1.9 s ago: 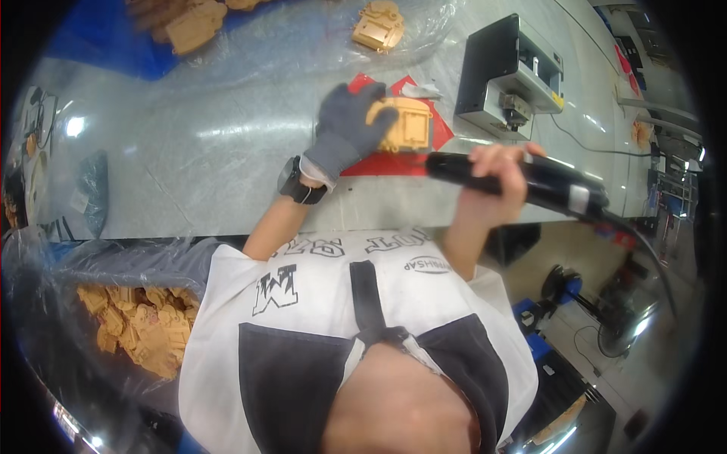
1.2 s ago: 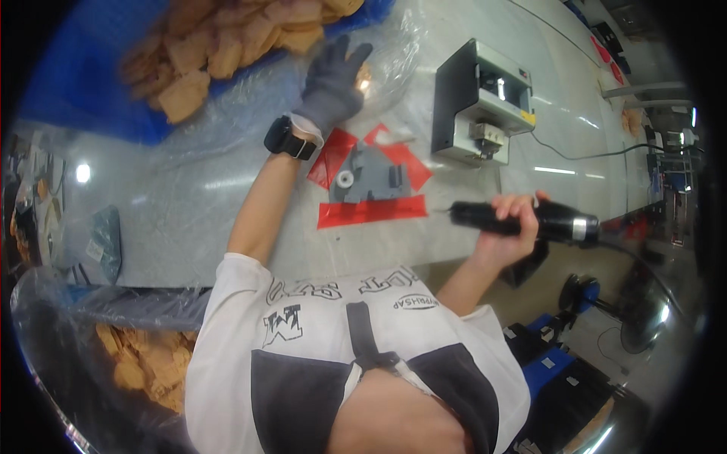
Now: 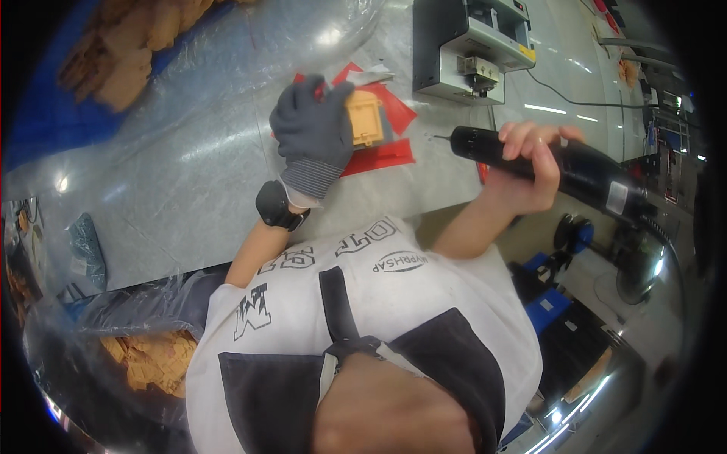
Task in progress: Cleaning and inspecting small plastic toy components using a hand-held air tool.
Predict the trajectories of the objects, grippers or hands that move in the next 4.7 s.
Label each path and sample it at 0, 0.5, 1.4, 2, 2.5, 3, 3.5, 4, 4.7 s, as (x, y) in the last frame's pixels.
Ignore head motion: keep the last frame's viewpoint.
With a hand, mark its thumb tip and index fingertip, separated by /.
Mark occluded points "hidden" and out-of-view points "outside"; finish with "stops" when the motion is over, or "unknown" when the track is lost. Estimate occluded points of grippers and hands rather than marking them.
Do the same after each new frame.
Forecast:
black corded electric screwdriver: (551, 166) (477, 136) (473, 179) (404, 136) (519, 149) (555, 110) (543, 98) (599, 118) (526, 174)
left hand: (340, 112)/(346, 83) (342, 117)/(342, 80) (377, 54)/(385, 24) (412, 57)/(410, 42) (354, 64)/(363, 52) (326, 73)/(331, 57) (315, 45)/(318, 22) (339, 131)/(329, 91) (335, 126)/(328, 93)
right hand: (541, 152)/(566, 122) (406, 127)/(442, 98) (393, 184)/(417, 114) (345, 157)/(360, 120) (482, 133)/(507, 102) (542, 80)/(566, 81) (516, 72)/(541, 70) (587, 79)/(617, 77) (497, 166)/(513, 146)

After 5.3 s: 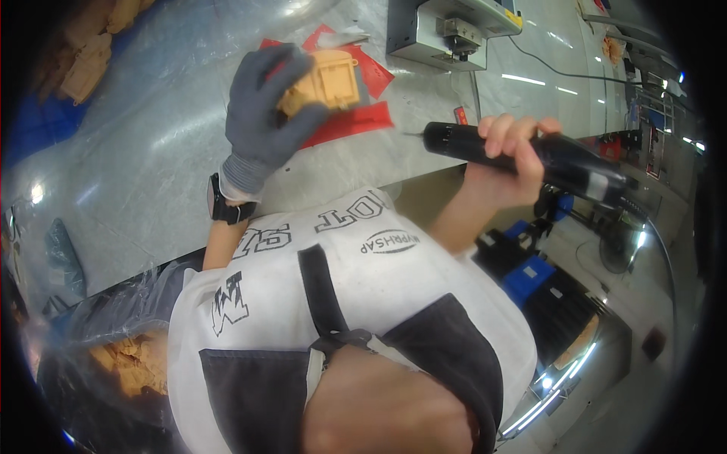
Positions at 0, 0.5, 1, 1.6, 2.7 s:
black corded electric screwdriver: (528, 157) (489, 108) (485, 103) (487, 103) (406, 93)
orange plastic toy housing: (321, 83) (309, 85) (307, 85) (307, 84) (314, 84)
left hand: (319, 105)/(307, 60) (326, 140)/(313, 121) (326, 139)/(319, 122) (326, 144)/(320, 125) (312, 121)/(301, 69)
right hand: (524, 154)/(549, 120) (512, 128)/(538, 59) (522, 126)/(558, 40) (525, 126)/(557, 37) (356, 92)/(391, 37)

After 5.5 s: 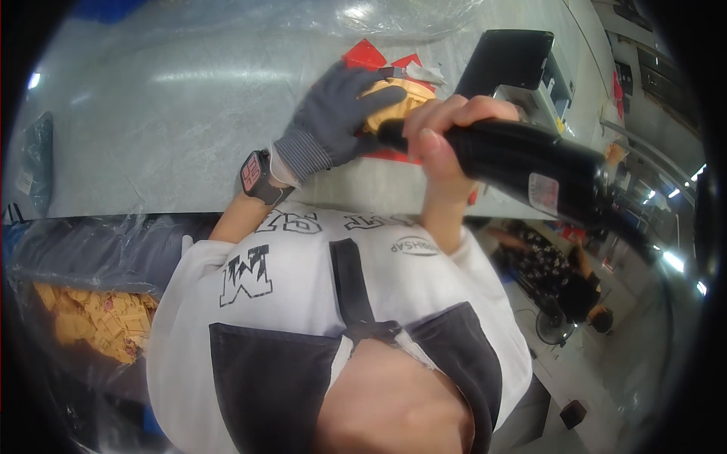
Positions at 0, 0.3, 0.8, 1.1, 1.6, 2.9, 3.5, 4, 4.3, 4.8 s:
black corded electric screwdriver: (500, 154) (495, 153) (578, 162) (557, 208) (540, 112) (586, 197) (563, 211) (550, 215) (582, 197) (540, 210)
orange plastic toy housing: outside outside outside outside outside outside (424, 99) (399, 105) stops
left hand: (382, 135)/(400, 92) (385, 136)/(402, 92) (380, 135)/(391, 87) (384, 134)/(389, 78) (389, 135)/(390, 73) (152, 10)/outside (422, 108)/(461, 76) (402, 90)/(431, 59) (398, 91)/(424, 63) (380, 89)/(397, 72)
right hand: (420, 134)/(461, 115) (416, 136)/(452, 110) (599, 219)/(591, 146) (574, 265)/(578, 174) (579, 186)/(531, 62) (605, 256)/(621, 190) (582, 260)/(586, 196) (575, 261)/(578, 200) (592, 250)/(600, 177) (557, 271)/(556, 166)

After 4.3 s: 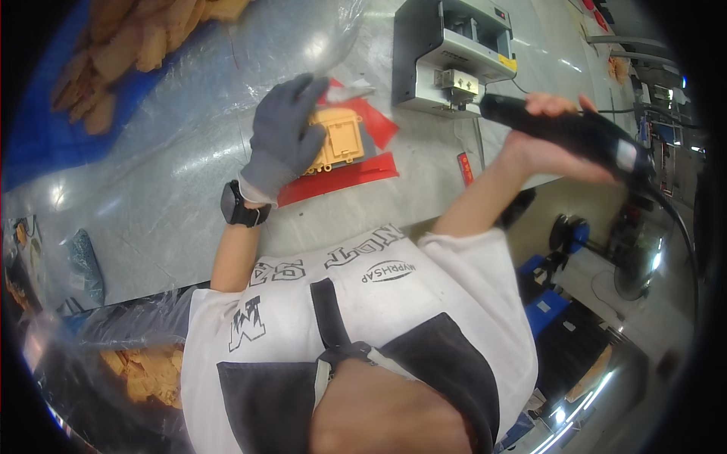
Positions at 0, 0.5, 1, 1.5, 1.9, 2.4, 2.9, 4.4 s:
black corded electric screwdriver: (566, 132) (466, 182) (449, 160) (459, 155) (460, 157) (456, 157) (448, 149) (465, 188)
left hand: (317, 126)/(326, 89) (300, 133)/(306, 111) (321, 155)/(315, 123) (345, 170)/(337, 162) (345, 171)/(338, 163) (346, 168)/(332, 134) (341, 168)/(330, 132) (292, 136)/(296, 114)
right hand: (606, 193)/(576, 95) (531, 248)/(454, 119) (533, 220)/(437, 108) (549, 205)/(471, 103) (547, 207)/(462, 104) (540, 214)/(448, 105) (525, 205)/(418, 99) (534, 242)/(468, 132)

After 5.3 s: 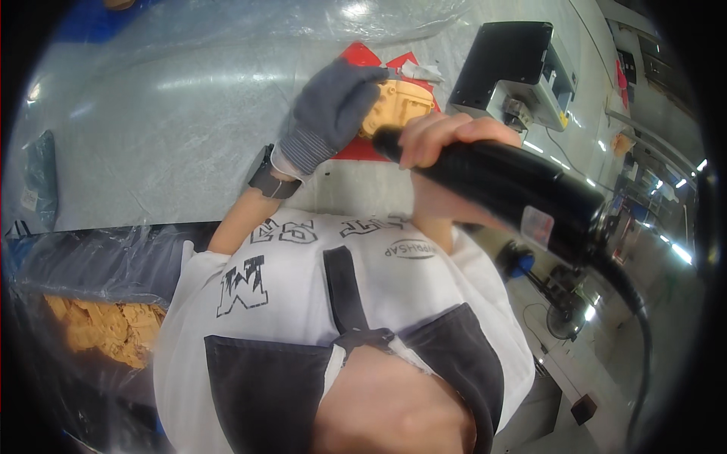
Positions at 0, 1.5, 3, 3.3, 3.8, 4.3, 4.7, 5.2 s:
black corded electric screwdriver: (494, 182) (544, 124) (565, 199) (555, 196) (548, 197) (561, 212) (581, 161) (540, 212)
orange plastic toy housing: hidden hidden hidden outside (429, 107) (413, 121) (401, 117) (408, 117)
left hand: (371, 88)/(379, 73) (366, 85)/(377, 73) (99, 284)/(119, 212) outside (400, 99)/(424, 68) (417, 98)/(439, 89) (424, 84)/(430, 80) (407, 101)/(424, 84)
right hand: (516, 249)/(461, 128) (577, 208)/(538, 63) (592, 238)/(592, 184) (588, 233)/(583, 176) (580, 234)/(571, 176) (581, 258)/(585, 198) (601, 209)/(589, 137) (563, 274)/(569, 181)

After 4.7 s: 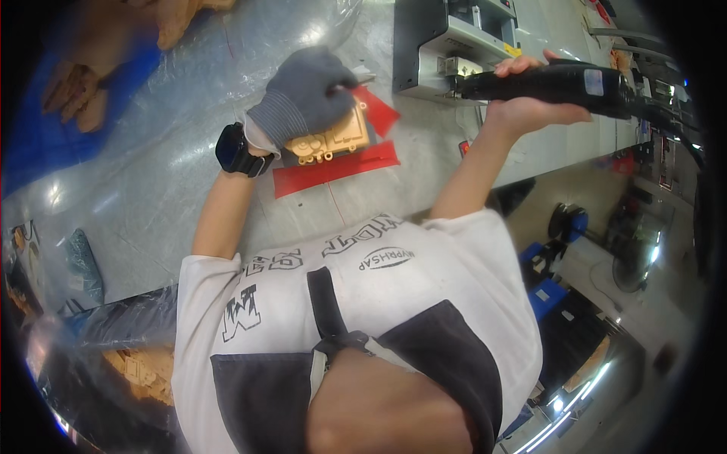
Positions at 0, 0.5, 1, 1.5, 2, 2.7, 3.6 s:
black corded electric screwdriver: (545, 86) (483, 168) (444, 156) (443, 146) (557, 105) (419, 171) (335, 163)
left hand: (343, 91)/(350, 84) (334, 114)/(343, 91) (310, 112)/(320, 92) (313, 110)/(324, 91) (308, 114)/(316, 95) stops
right hand: (593, 132)/(542, 55) (553, 233)/(492, 114) (514, 221)/(416, 101) (507, 219)/(405, 107) (599, 156)/(560, 71) (497, 232)/(395, 118) (387, 212)/(307, 126)

